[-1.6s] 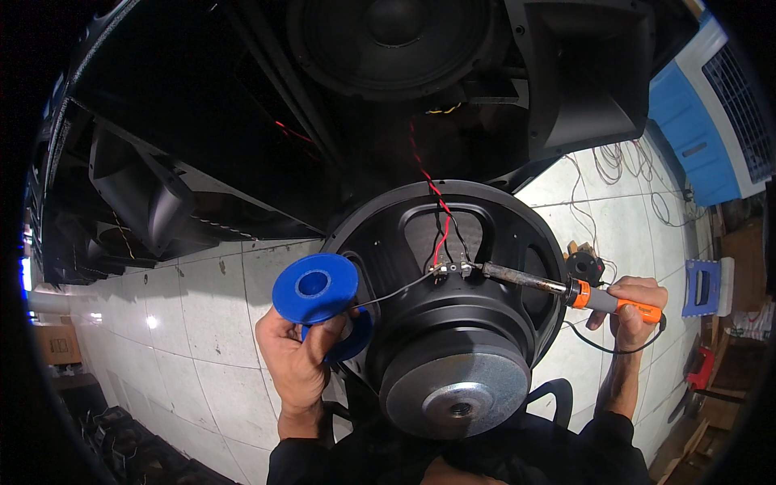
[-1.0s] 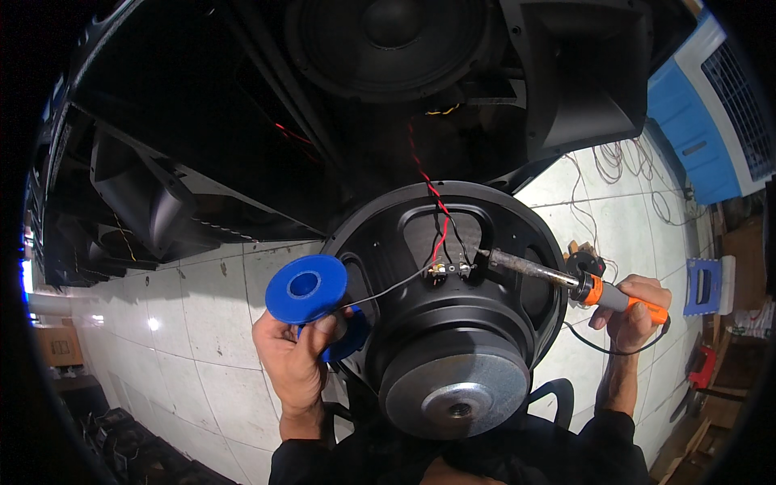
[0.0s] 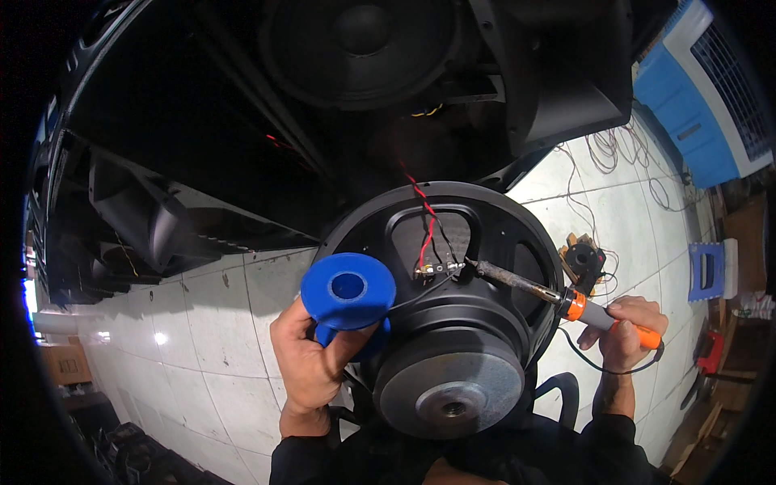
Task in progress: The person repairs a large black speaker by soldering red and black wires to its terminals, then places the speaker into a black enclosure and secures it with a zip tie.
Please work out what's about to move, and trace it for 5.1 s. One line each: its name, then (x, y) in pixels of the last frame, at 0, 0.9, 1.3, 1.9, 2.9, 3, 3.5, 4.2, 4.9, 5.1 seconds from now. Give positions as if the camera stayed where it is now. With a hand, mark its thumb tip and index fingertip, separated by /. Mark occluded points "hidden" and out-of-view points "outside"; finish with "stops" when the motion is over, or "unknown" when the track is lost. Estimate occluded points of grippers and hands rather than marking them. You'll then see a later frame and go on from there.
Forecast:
blue solder wire spool: (349, 303) (354, 303) (355, 303) (328, 301) (320, 303) (317, 304) (306, 310) (312, 313) (320, 313) (321, 313)
orange and grey soldering iron: (570, 304) (567, 308) (562, 315) (560, 320) (567, 314) (577, 303) (577, 298) (551, 291) stops
left hand: (374, 316)/(358, 288) (383, 321)/(359, 287) (386, 322)/(360, 285) (356, 318)/(336, 289) (345, 318)/(328, 294) (339, 316)/(324, 297) (320, 318)/(312, 304) (327, 322)/(321, 302) (339, 321)/(330, 302) (339, 319)/(330, 302)
right hand: (623, 326)/(606, 305) (618, 334)/(602, 307) (612, 345)/(599, 320) (605, 353)/(594, 328) (615, 345)/(605, 318) (622, 336)/(611, 313) (628, 325)/(613, 306) (607, 306)/(599, 289) (605, 306)/(587, 288) (606, 306)/(588, 286)

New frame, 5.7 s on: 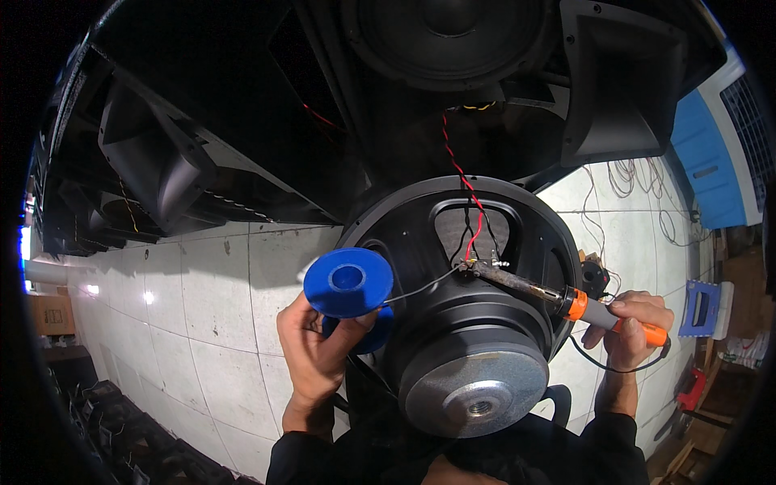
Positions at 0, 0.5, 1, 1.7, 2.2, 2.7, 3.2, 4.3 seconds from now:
right hand: (624, 324)/(610, 302) (621, 338)/(609, 312) (617, 346)/(608, 319) (623, 338)/(610, 311) (627, 333)/(613, 306) (626, 335)/(613, 307) (626, 338)/(615, 307) (624, 345)/(616, 320)

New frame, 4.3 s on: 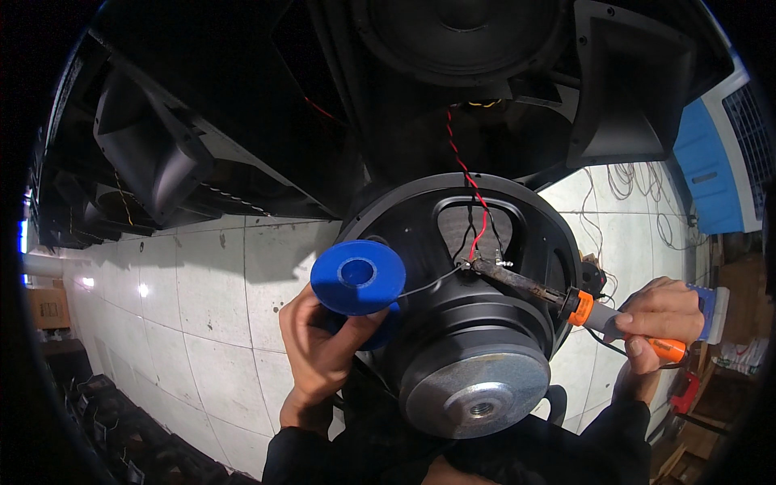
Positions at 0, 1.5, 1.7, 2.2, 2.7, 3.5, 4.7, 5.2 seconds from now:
blue solder wire spool: (358, 290) (333, 290) (327, 288) (323, 291) (324, 291) (312, 293) (250, 280) (279, 292)
orange and grey soldering iron: (577, 307) (574, 310) (573, 308) (570, 313) (571, 313) (601, 295) (583, 297) (575, 284)
left hand: (382, 305)/(365, 276) (356, 300)/(342, 279) (344, 297)/(332, 272) (341, 301)/(329, 271) (341, 305)/(327, 271) (321, 303)/(311, 268) (244, 267)/(251, 270) (271, 277)/(273, 283)
right hand: (623, 347)/(617, 322) (621, 350)/(615, 324) (621, 351)/(613, 322) (616, 359)/(609, 334) (616, 360)/(610, 333) (649, 352)/(643, 317) (577, 304)/(583, 292) (568, 298)/(568, 287)

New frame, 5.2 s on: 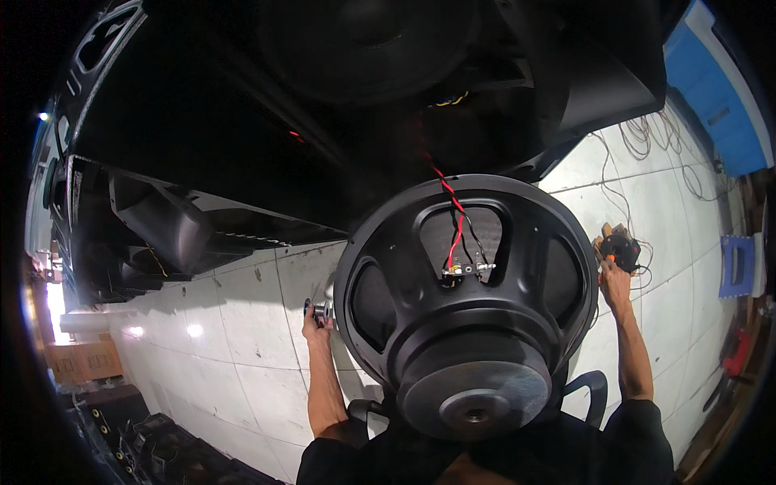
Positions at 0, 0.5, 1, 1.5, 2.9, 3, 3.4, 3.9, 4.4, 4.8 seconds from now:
orange and grey soldering iron: (610, 258) (613, 253) (606, 265) (598, 278) stops
left hand: (310, 302)/(313, 306) (325, 302)/(329, 310) (273, 268)/(274, 258) (445, 232)/(432, 228) (412, 292)/(412, 260) (418, 376)/(407, 341) (483, 447)/(481, 398) (495, 421)/(486, 383) (501, 416)/(494, 383) (503, 418)/(498, 386)
right hand: (605, 274)/(603, 263) (609, 264)/(604, 252) (588, 225)/(582, 213) (480, 232)/(491, 227) (530, 223)/(527, 214) (566, 201)/(566, 198) (590, 236)/(588, 239) (486, 259)/(487, 243) (490, 257)/(493, 253) (490, 266)/(493, 261)

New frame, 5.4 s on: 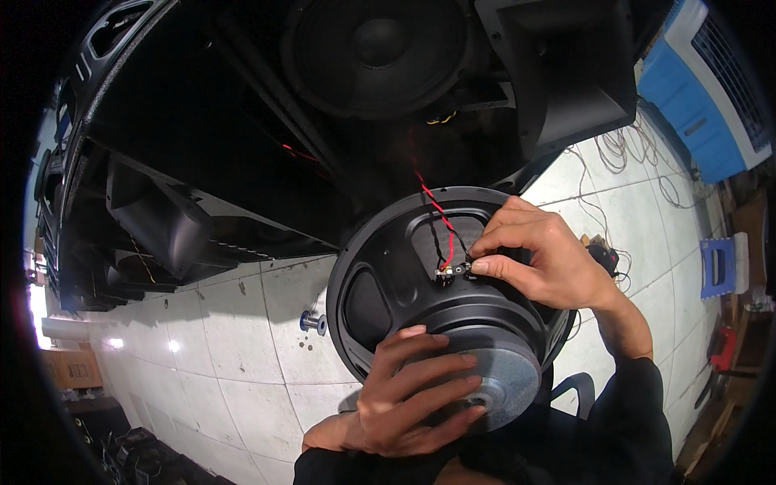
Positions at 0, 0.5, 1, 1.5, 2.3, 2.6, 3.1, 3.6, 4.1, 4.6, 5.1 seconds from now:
large black speaker driver: (451, 306) (445, 308) (452, 307) (459, 303) (490, 322) (322, 350) (289, 287) (390, 229) (435, 236) (447, 261) (459, 282)
twisted red and black wires: (441, 212) (445, 210) (437, 210) (431, 210) (441, 182) stops
left hand: (476, 410)/(476, 379) (474, 393)/(484, 374) (483, 419)/(480, 397) (475, 424)/(467, 394) (427, 417)/(379, 374) (269, 455)/(226, 332) (315, 426)/(322, 361) (377, 389)/(401, 357) (407, 297)/(435, 280) (423, 294)/(445, 274) (430, 292)/(453, 273)
right hand: (478, 271)/(477, 254) (478, 269)/(481, 262) (445, 239)/(455, 251) (455, 274)/(455, 239) (600, 240)/(575, 249) unknown

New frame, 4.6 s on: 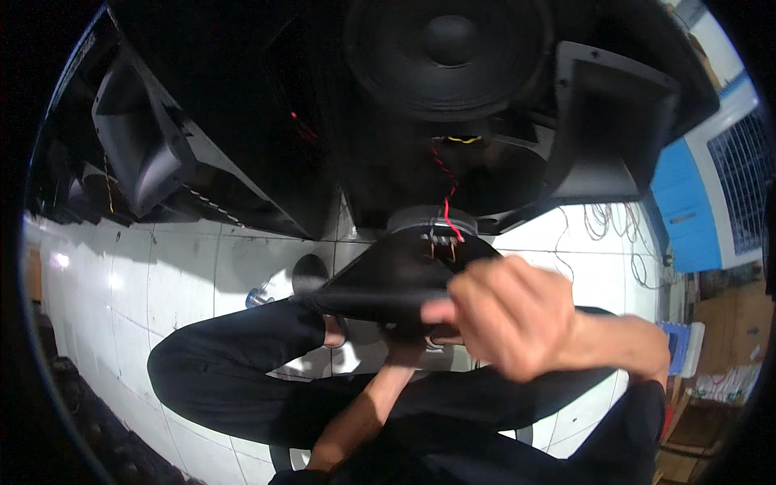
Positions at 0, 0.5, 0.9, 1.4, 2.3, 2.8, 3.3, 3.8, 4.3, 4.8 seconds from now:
large black speaker driver: (418, 279) (427, 306) (419, 258) (450, 222) (451, 210) (445, 201) stops
left hand: (379, 304)/(405, 290) (386, 304)/(414, 291) (392, 286)/(417, 269) (402, 269)/(421, 252) (407, 283)/(428, 283) (395, 311)/(406, 318) (241, 384)/(265, 384) (166, 309)/(175, 310) (280, 305)/(264, 279) (262, 299)/(255, 276)
right hand: (434, 302)/(464, 288) (427, 339)/(447, 320) (438, 245)/(457, 230) (474, 168)/(483, 159) (467, 280)/(465, 254) (417, 316)/(422, 308) (423, 296)/(433, 278) (391, 325)/(404, 310) (401, 328)/(413, 315) (471, 362)/(479, 367)

